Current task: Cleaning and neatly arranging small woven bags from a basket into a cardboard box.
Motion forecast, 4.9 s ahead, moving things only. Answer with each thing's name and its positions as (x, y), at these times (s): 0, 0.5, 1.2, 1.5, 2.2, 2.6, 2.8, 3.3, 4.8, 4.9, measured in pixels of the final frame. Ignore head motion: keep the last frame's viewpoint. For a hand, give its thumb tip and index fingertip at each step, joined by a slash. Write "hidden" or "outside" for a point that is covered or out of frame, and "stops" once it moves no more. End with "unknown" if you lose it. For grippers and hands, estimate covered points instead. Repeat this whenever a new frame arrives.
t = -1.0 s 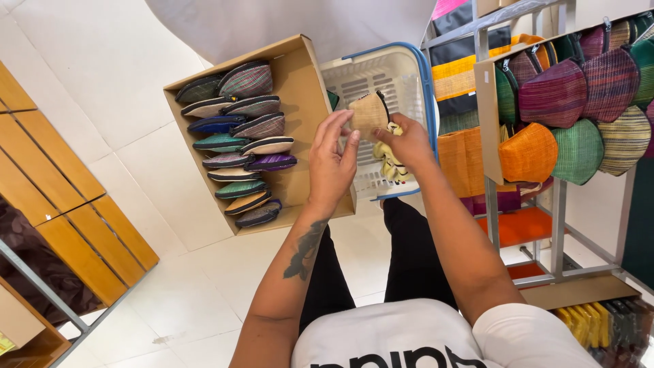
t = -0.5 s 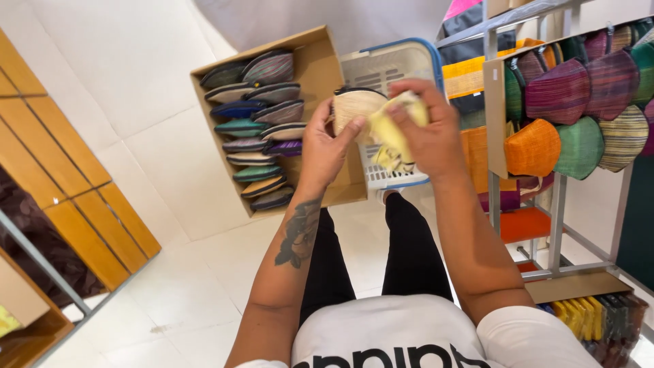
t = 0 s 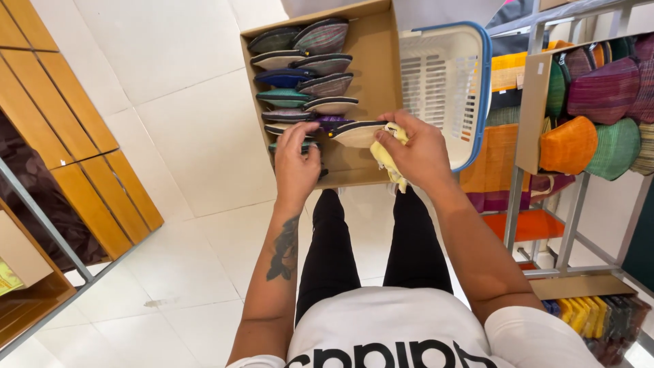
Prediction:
beige woven pouch: (359, 134) (339, 137) (333, 135) stops
green woven pouch: (387, 60) (387, 60) (387, 60) (387, 60) (387, 60) (387, 60) (387, 60) (388, 51) (346, 150) (349, 152)
yellow cleaning cloth: (387, 154) (360, 154) (407, 122) (456, 94) (411, 87) (396, 92) (393, 91) (392, 82) (383, 173) (382, 175)
left hand: (316, 148)/(320, 126) (317, 151)/(314, 140) (397, 121)/(397, 91) (448, 104)/(462, 76) (418, 100)/(434, 73) (427, 89)/(437, 61) (434, 82)/(436, 50) (431, 80)/(434, 47) (323, 172)/(326, 129) (306, 162)/(313, 137)
right hand: (375, 137)/(378, 119) (353, 141)/(352, 129) (410, 127)/(425, 89) (462, 93)/(468, 61) (417, 87)/(413, 71) (406, 83)/(403, 65) (401, 82)/(398, 55) (397, 79)/(390, 61) (370, 159)/(366, 141) (371, 159)/(371, 144)

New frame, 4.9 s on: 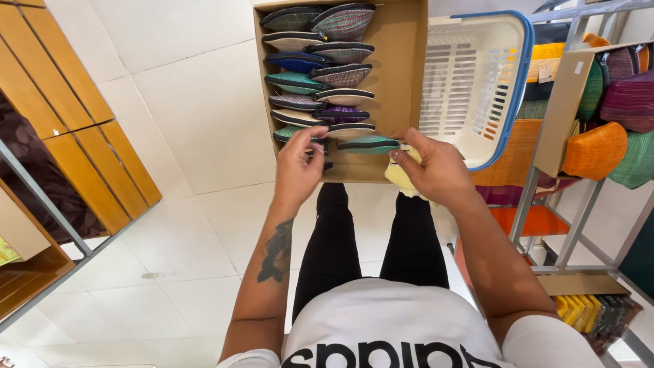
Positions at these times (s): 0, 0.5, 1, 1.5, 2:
green woven pouch: (368, 145) (350, 145) (352, 140) (352, 140) (344, 145)
yellow cleaning cloth: (403, 173) (380, 176) (379, 173) (377, 172) (369, 159)
left hand: (320, 153)/(329, 127) (316, 153)/(316, 142) (318, 157)/(312, 134) (317, 156)/(302, 124) (309, 149)/(278, 118)
right hand: (392, 155)/(392, 138) (373, 155)/(371, 142) (373, 148)/(371, 134) (374, 152)/(379, 131) (366, 151)/(372, 137)

